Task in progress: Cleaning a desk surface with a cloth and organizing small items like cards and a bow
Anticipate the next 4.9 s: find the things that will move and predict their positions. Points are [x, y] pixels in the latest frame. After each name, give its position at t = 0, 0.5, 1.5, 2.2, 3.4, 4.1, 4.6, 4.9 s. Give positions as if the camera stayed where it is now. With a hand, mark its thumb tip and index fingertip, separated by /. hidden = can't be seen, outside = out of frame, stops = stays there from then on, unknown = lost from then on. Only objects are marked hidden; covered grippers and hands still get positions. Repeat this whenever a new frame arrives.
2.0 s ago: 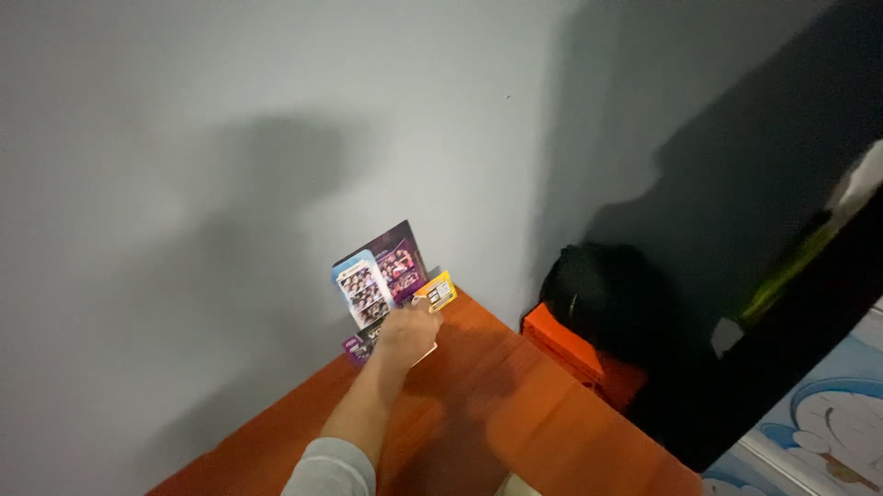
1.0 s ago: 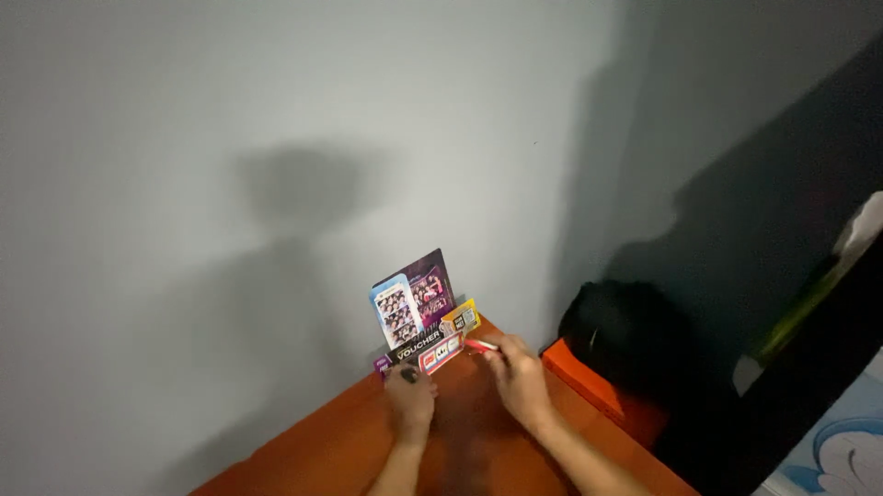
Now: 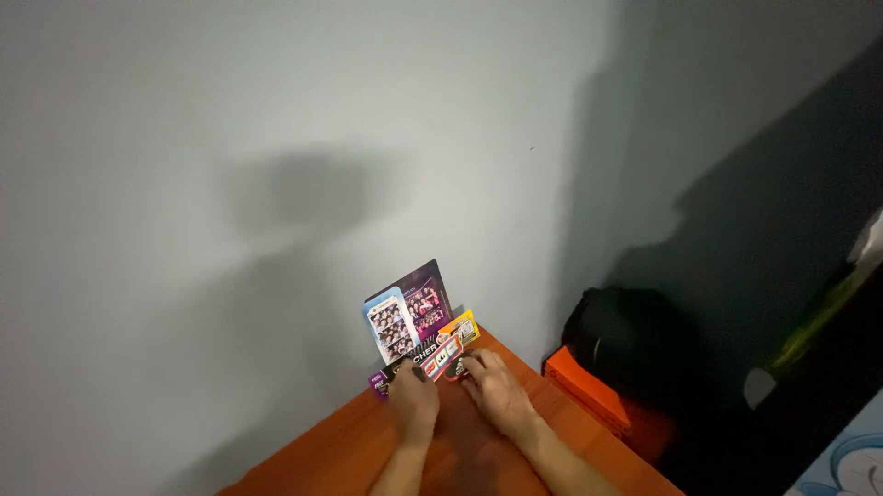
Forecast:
left hand: [420, 377]/[424, 374] [418, 371]/[418, 364] [453, 365]/[439, 348] [428, 350]/[430, 319] outside outside outside outside
right hand: [459, 379]/[457, 365] [459, 384]/[454, 358] [474, 371]/[461, 342] [481, 386]/[471, 360] outside outside outside [426, 450]/[442, 442]

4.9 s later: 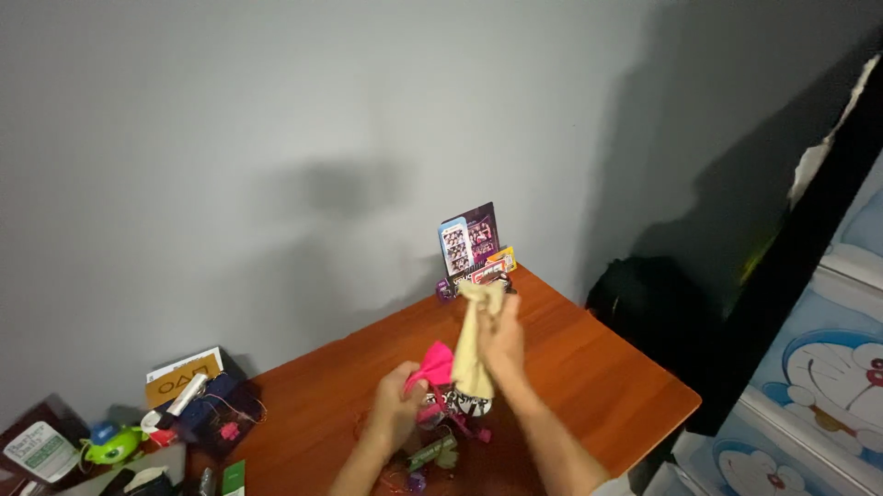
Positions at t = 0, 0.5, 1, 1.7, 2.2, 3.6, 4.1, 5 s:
pink bow tie: [432, 369] [414, 368] [411, 361] [423, 346] [369, 310] [496, 299] [500, 286] [504, 287]
pale yellow cloth: [475, 338] [418, 407] [502, 374] [524, 376] stops
left hand: [424, 380]/[433, 379] [407, 386]/[405, 383] [402, 347]/[406, 345] [417, 329]/[425, 330] [364, 301]/[366, 288] [461, 328]/[464, 319] [422, 366]/[421, 361] [432, 425]/[433, 417]
right hand: [484, 306]/[494, 306] [434, 442]/[416, 410] [488, 345]/[495, 325] [462, 414]/[464, 354] [412, 374]/[410, 371] [498, 291]/[504, 288] [504, 287]/[512, 290] [471, 346]/[474, 347]

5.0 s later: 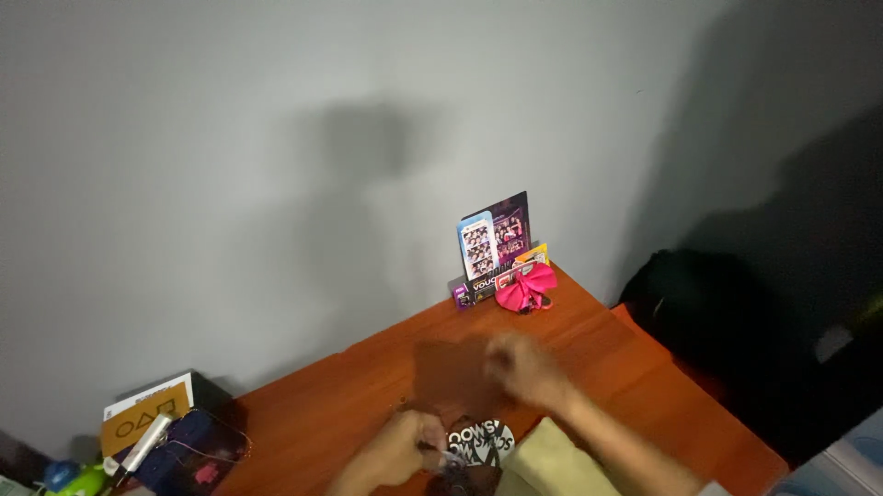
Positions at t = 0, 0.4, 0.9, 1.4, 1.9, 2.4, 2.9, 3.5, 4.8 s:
round silver badge: [447, 457] [450, 383] [504, 294] [516, 276] [517, 273] [519, 279] stops
metal chain bracelet: hidden hidden hidden [543, 397] [545, 323] [517, 338] [505, 329] stops
keychain with beige charm: hidden hidden hidden hidden hidden hidden hidden outside [488, 329]
small dark trinket: hidden hidden hidden hidden hidden hidden hidden outside [429, 379]
left hand: [441, 462]/[442, 456] [444, 380]/[430, 382] [492, 294]/[493, 288] [499, 272]/[506, 272] [510, 278]/[508, 268] [507, 286]/[512, 279] [469, 378]/[465, 385] outside [440, 376]/[435, 373]
right hand: [490, 367]/[494, 368] [457, 468]/[467, 470] unknown

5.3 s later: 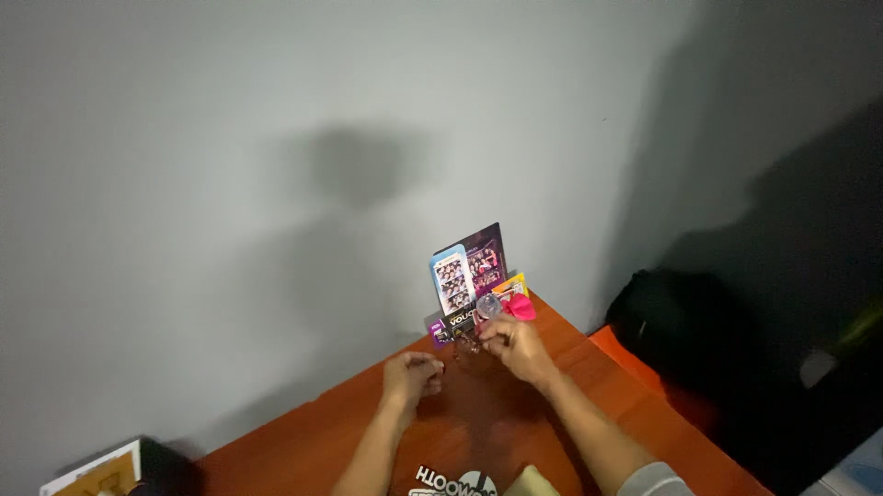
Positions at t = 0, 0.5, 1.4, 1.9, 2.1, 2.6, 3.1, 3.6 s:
pale yellow cloth: [531, 484] [531, 484] [531, 484] [531, 484] [531, 484] [531, 484] [531, 484] outside
keychain with beige charm: [465, 343] [478, 357] stops
small dark trinket: [436, 371] [458, 344] [463, 355] stops
black and white lettered stickers: [453, 484] [453, 484] [453, 484] [467, 483] [468, 481] stops
left hand: [440, 363]/[434, 361] [469, 343]/[464, 341] [451, 422]/[442, 405] outside/[446, 476] outside/[445, 477] outside/[441, 468] outside/[443, 459] outside/[446, 477]
right hand: [486, 345]/[479, 342] [504, 366]/[483, 363] outside/[533, 474] outside outside outside outside outside

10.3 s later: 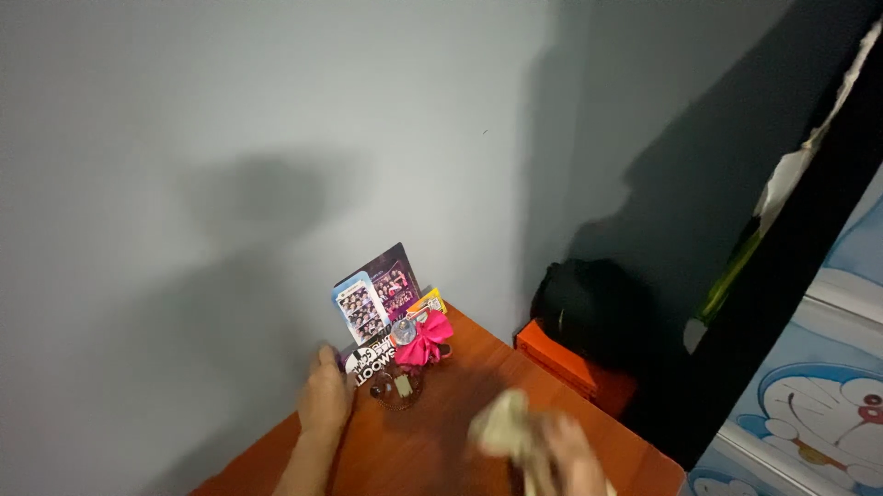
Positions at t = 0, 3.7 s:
pale yellow cloth: [516, 438] [556, 364]
black and white lettered stickers: [370, 361] [386, 338]
right hand: [533, 423]/[533, 412] [554, 393]/[559, 365]

